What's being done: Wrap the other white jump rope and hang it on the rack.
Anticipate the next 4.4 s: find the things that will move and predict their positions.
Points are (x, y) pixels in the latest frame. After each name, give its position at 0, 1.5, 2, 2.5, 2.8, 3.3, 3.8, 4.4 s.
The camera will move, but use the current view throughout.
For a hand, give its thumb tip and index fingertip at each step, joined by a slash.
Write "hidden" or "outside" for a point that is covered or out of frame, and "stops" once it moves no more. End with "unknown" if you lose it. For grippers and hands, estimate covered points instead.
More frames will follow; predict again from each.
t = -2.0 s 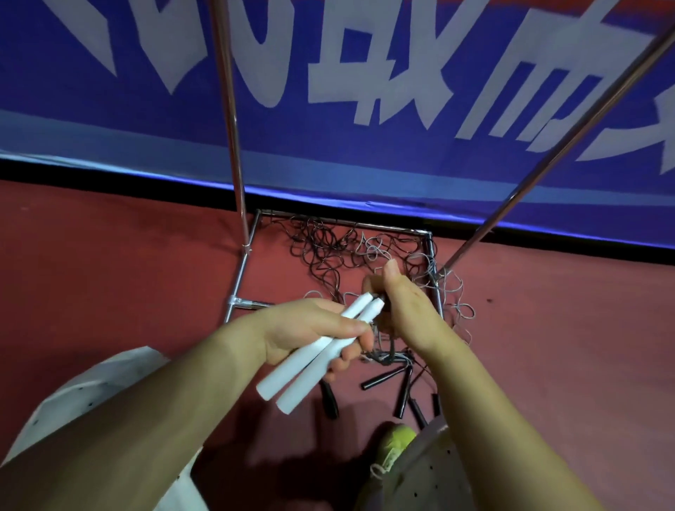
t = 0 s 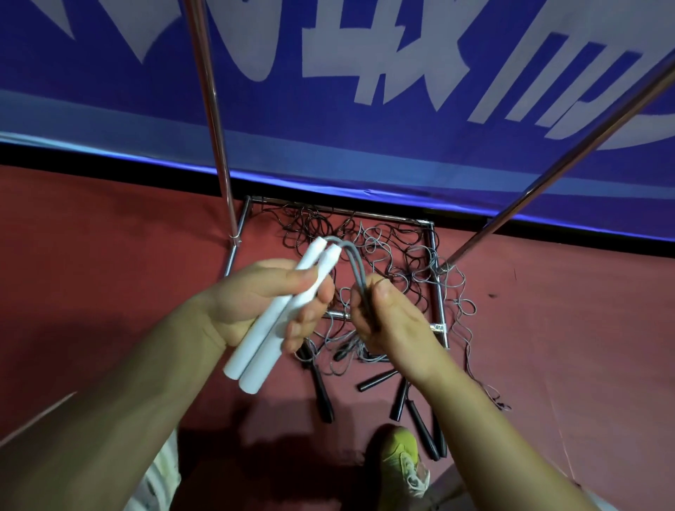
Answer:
white-handled jump rope with gray cord: (293, 303) (313, 346) (311, 324) (300, 310) (299, 322) (304, 312) (289, 295) (295, 305)
right hand: (369, 276)/(353, 314) (360, 273)/(365, 284) (354, 260)/(350, 286) (372, 256)/(345, 296) (344, 264)/(362, 304) (340, 267)/(346, 302) (347, 284)/(357, 324) (332, 337)/(337, 306)

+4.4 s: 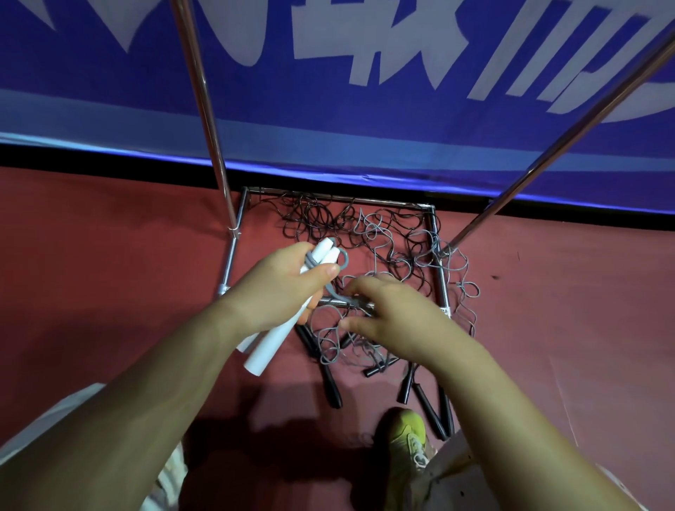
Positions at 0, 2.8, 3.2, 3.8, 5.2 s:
white-handled jump rope with gray cord: (298, 295) hidden (309, 319) (326, 300) (346, 303)

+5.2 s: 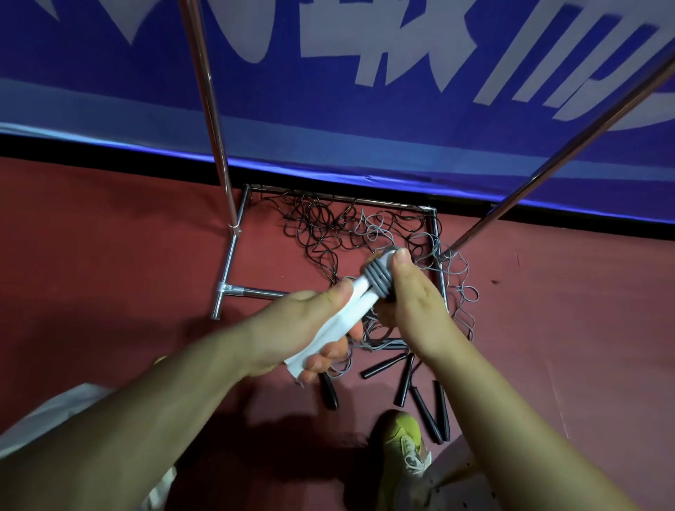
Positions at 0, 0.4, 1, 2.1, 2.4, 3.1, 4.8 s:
white-handled jump rope with gray cord: (349, 308) (345, 303) (340, 295) (352, 297) (355, 297) (350, 291) (348, 273)

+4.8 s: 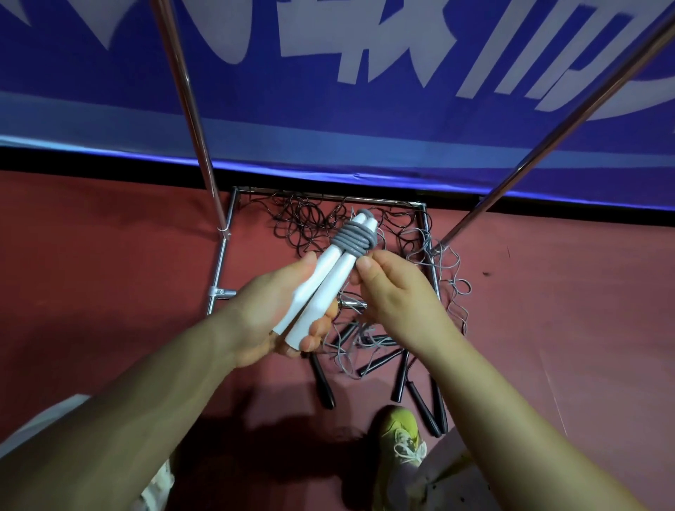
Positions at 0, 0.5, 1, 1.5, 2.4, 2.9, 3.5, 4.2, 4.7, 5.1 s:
white-handled jump rope with gray cord: (333, 272) (345, 278) (364, 287) (370, 300) (347, 274) (342, 267) (354, 267) (356, 280) (355, 277) (366, 289)
left hand: (321, 253)/(333, 307) (347, 285)/(331, 294) (346, 272)/(376, 340) (359, 291)/(393, 352) (332, 267)/(368, 321) (331, 261)/(342, 305) (350, 273)/(343, 271) (368, 266)/(352, 314) (355, 283)/(320, 305) (357, 272)/(393, 339)
right hand: (357, 259)/(354, 284) (360, 248)/(352, 287) (395, 237)/(356, 249) (385, 281)/(377, 300) (366, 282)/(390, 298) (369, 273)/(365, 293) (362, 252)/(370, 296) (371, 254)/(372, 292) (360, 248)/(345, 298) (371, 264)/(361, 301)

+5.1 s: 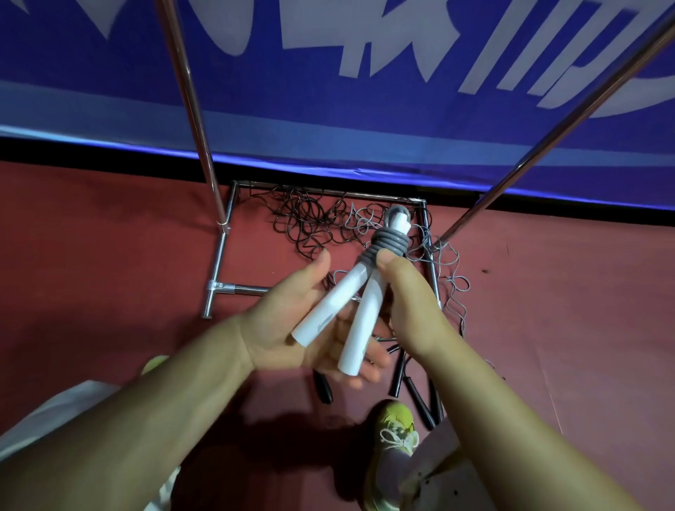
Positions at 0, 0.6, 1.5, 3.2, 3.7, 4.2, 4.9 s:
white-handled jump rope with gray cord: (366, 281) (355, 269) (352, 248) hidden hidden (275, 279) (308, 269)
left hand: (356, 265)/(392, 332) (347, 252)/(381, 304) (348, 258)/(332, 279) unknown
right hand: (371, 257)/(361, 294) (388, 230)/(357, 267) (361, 244)/(353, 279) unknown

